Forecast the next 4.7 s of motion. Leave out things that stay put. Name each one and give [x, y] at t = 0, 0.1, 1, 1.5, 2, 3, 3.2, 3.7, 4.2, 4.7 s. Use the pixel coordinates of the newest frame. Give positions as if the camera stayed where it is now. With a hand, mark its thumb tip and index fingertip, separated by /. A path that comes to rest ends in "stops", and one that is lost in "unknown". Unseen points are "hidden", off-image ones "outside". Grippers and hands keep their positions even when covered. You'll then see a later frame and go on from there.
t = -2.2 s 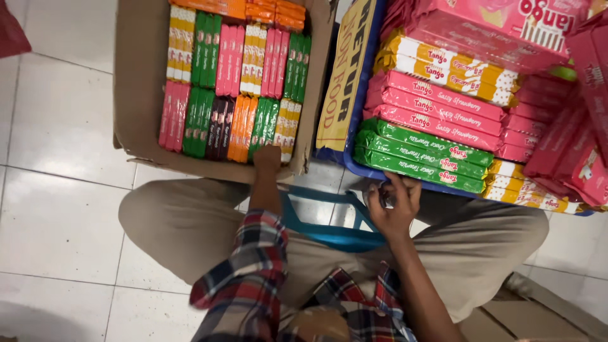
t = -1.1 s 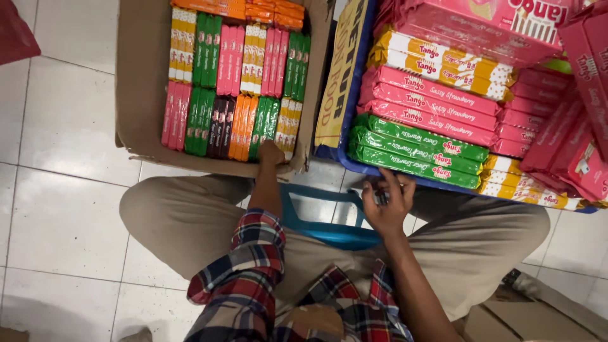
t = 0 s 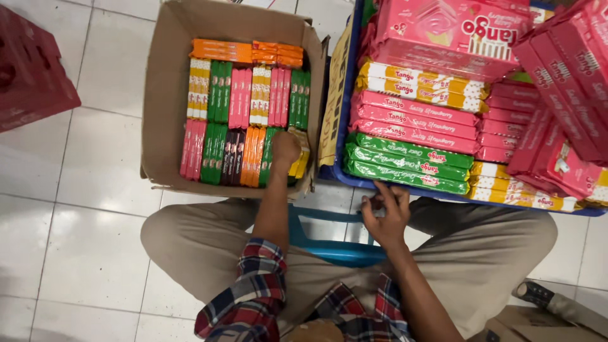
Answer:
yellow Tango wafer bundle: [299, 152] [299, 152] [294, 149] [283, 167] [378, 192] [471, 115] stops
green Tango wafer bundle: [269, 154] [269, 154] [269, 154] [269, 154] [269, 154] [269, 154] [275, 156] [280, 152] [277, 151] [291, 166]
left hand: [297, 144]/[297, 143] [295, 140]/[295, 141] [301, 152]/[286, 134] [292, 183]/[274, 138] [384, 254]/[361, 124] [289, 142]/[283, 137] [284, 162]/[272, 149] [282, 171]/[271, 158] [290, 169]/[260, 150] [295, 167]/[262, 151]
right hand: [367, 196]/[376, 184] [367, 197]/[376, 184] [365, 197]/[374, 183] [350, 212]/[355, 196] [395, 239]/[416, 194] [354, 183]/[355, 179] [346, 208]/[350, 199] [359, 209]/[379, 197] [356, 214]/[379, 193] [352, 220]/[365, 188]

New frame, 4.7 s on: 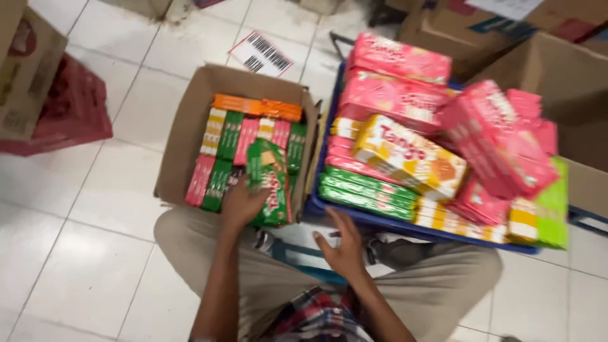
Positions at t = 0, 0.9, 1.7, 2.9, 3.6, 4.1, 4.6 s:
green Tango wafer bundle: [269, 182] [538, 134] [539, 137] hidden hidden [522, 135] [522, 135]
orange Tango wafer bundle: [242, 190] [242, 190] [242, 190] [245, 189] [251, 185] [270, 166] [443, 266]
left hand: [274, 190]/[250, 178] [352, 251]/[351, 232] [317, 226]/[315, 215] [251, 204]/[243, 191] [261, 185]/[239, 181] [268, 185]/[251, 167] [404, 257]/[401, 229]
right hand: [315, 234]/[327, 208] [533, 137]/[560, 109] [550, 132]/[591, 109] [331, 207]/[341, 201] [318, 195]/[328, 190] [317, 226]/[337, 182] [413, 279]/[480, 227]

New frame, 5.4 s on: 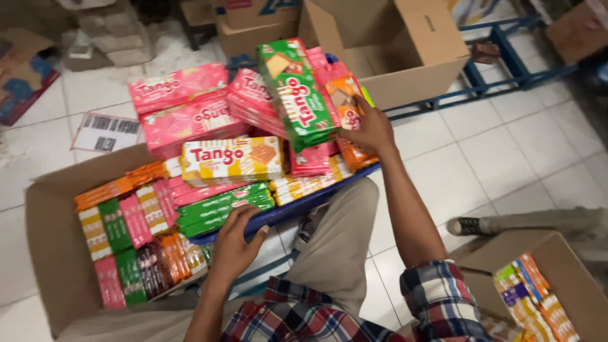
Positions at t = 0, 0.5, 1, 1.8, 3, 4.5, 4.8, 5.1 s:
yellow Tango wafer bundle: [233, 159] [235, 160] [227, 163] [203, 155] [149, 162] stops
green Tango wafer bundle: [296, 93] [296, 93] [298, 93] [297, 95] [221, 195] [231, 194] stops
orange Tango wafer bundle: [350, 122] [328, 135] stops
pink Tango wafer bundle: [257, 103] [257, 103] [257, 103] [257, 103] [257, 103] [217, 143] [224, 145] [224, 145]
pink Tango wafer bundle: [312, 158] [312, 158] [312, 158] [312, 158] [312, 158] [312, 158] [308, 129] [308, 129]
left hand: [267, 230]/[261, 209] [247, 198]/[236, 161] [244, 189]/[241, 150] [229, 176]/[230, 148] [209, 245]/[201, 228] [171, 252]/[166, 236] [189, 253]/[181, 236] [213, 240]/[182, 225]
right hand: [335, 135]/[354, 95] [310, 102]/[325, 65] [289, 99]/[302, 59] [292, 111]/[301, 75] [255, 206]/[226, 189] [245, 170]/[217, 120] [297, 131]/[312, 106] [289, 149]/[308, 115]

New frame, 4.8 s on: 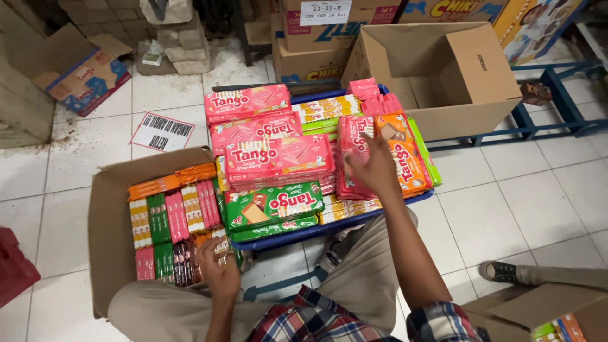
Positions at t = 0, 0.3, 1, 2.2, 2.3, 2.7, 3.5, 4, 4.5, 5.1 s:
pink Tango wafer bundle: [279, 160] [279, 160] [279, 160] [279, 160] [279, 160] [284, 160] [367, 106] [335, 126] [333, 124] [339, 124]
pink Tango wafer bundle: [356, 155] [355, 155] [346, 118] [325, 98] stops
left hand: [228, 255]/[223, 239] [250, 247]/[223, 228] [255, 244]/[228, 228] [254, 253]/[239, 233] [256, 249]/[223, 229] [283, 197]/[276, 144] [364, 138]/[367, 82] [341, 149]/[349, 112] [340, 149]/[338, 106] [343, 159]/[334, 121]
right hand: [346, 155]/[361, 133] [335, 171]/[355, 140] [343, 140]/[350, 91] [321, 122]/[312, 82] [319, 120]/[318, 78] [378, 152]/[394, 123] [387, 172]/[408, 148] [395, 176]/[418, 154] [392, 182]/[412, 158] [401, 177]/[425, 142]

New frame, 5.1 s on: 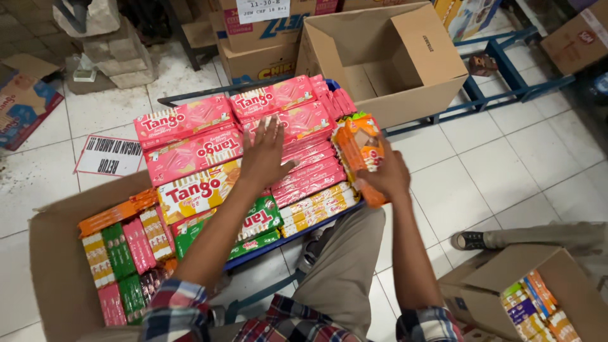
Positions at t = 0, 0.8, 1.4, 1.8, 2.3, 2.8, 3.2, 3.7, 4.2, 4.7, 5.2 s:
orange Tango wafer bundle: [363, 159] [310, 162] [307, 162] [308, 154] stops
dark brown Tango wafer bundle: [152, 285] [152, 285] [152, 285] [152, 285] [152, 285] [153, 291] [159, 289] [148, 280] [138, 333] [294, 250] [323, 195]
left hand: [297, 166]/[282, 127] [207, 255]/[182, 233] [204, 255]/[182, 233] [157, 272]/[156, 256] [196, 266]/[189, 266] [185, 286]/[155, 291] [179, 291]/[155, 288] [160, 273]/[148, 282] [149, 339]/[135, 326] [221, 281]/[205, 267] [230, 284]/[220, 273]
right hand: [358, 175]/[377, 136] [320, 184]/[301, 144] [303, 185]/[291, 144] [258, 208]/[262, 192] [232, 301]/[225, 292] [256, 306]/[253, 299] [256, 305]/[252, 298] [242, 307]/[234, 301] [188, 329]/[186, 288] [311, 246]/[342, 205] [324, 194]/[348, 182]

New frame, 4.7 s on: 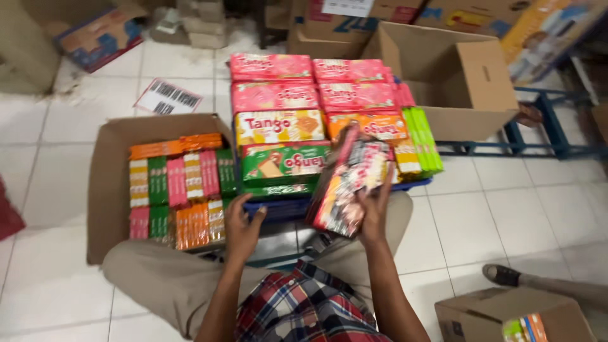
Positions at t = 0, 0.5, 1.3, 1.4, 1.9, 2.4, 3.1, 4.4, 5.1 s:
dark brown Tango wafer bundle: [350, 182] [373, 157] [368, 154] [366, 154] [372, 150] stops
green Tango wafer bundle: [159, 224] [159, 224] [159, 224] [159, 224] [159, 224] [163, 231] [160, 226] [318, 164] [431, 119]
left hand: [264, 209]/[251, 194] [268, 218]/[258, 207] [274, 221]/[266, 212] [274, 221]/[266, 211] [225, 223]/[218, 216] [174, 250]/[161, 247] [179, 237]/[158, 234] [273, 198]/[275, 181] [263, 214]/[258, 206]
right hand: [361, 188]/[393, 163] [372, 158]/[394, 155] [343, 167]/[372, 152] [342, 167]/[370, 152] [268, 228]/[268, 228] [230, 261]/[217, 247] [239, 258]/[232, 241] [336, 167]/[343, 133] [438, 123]/[441, 110]

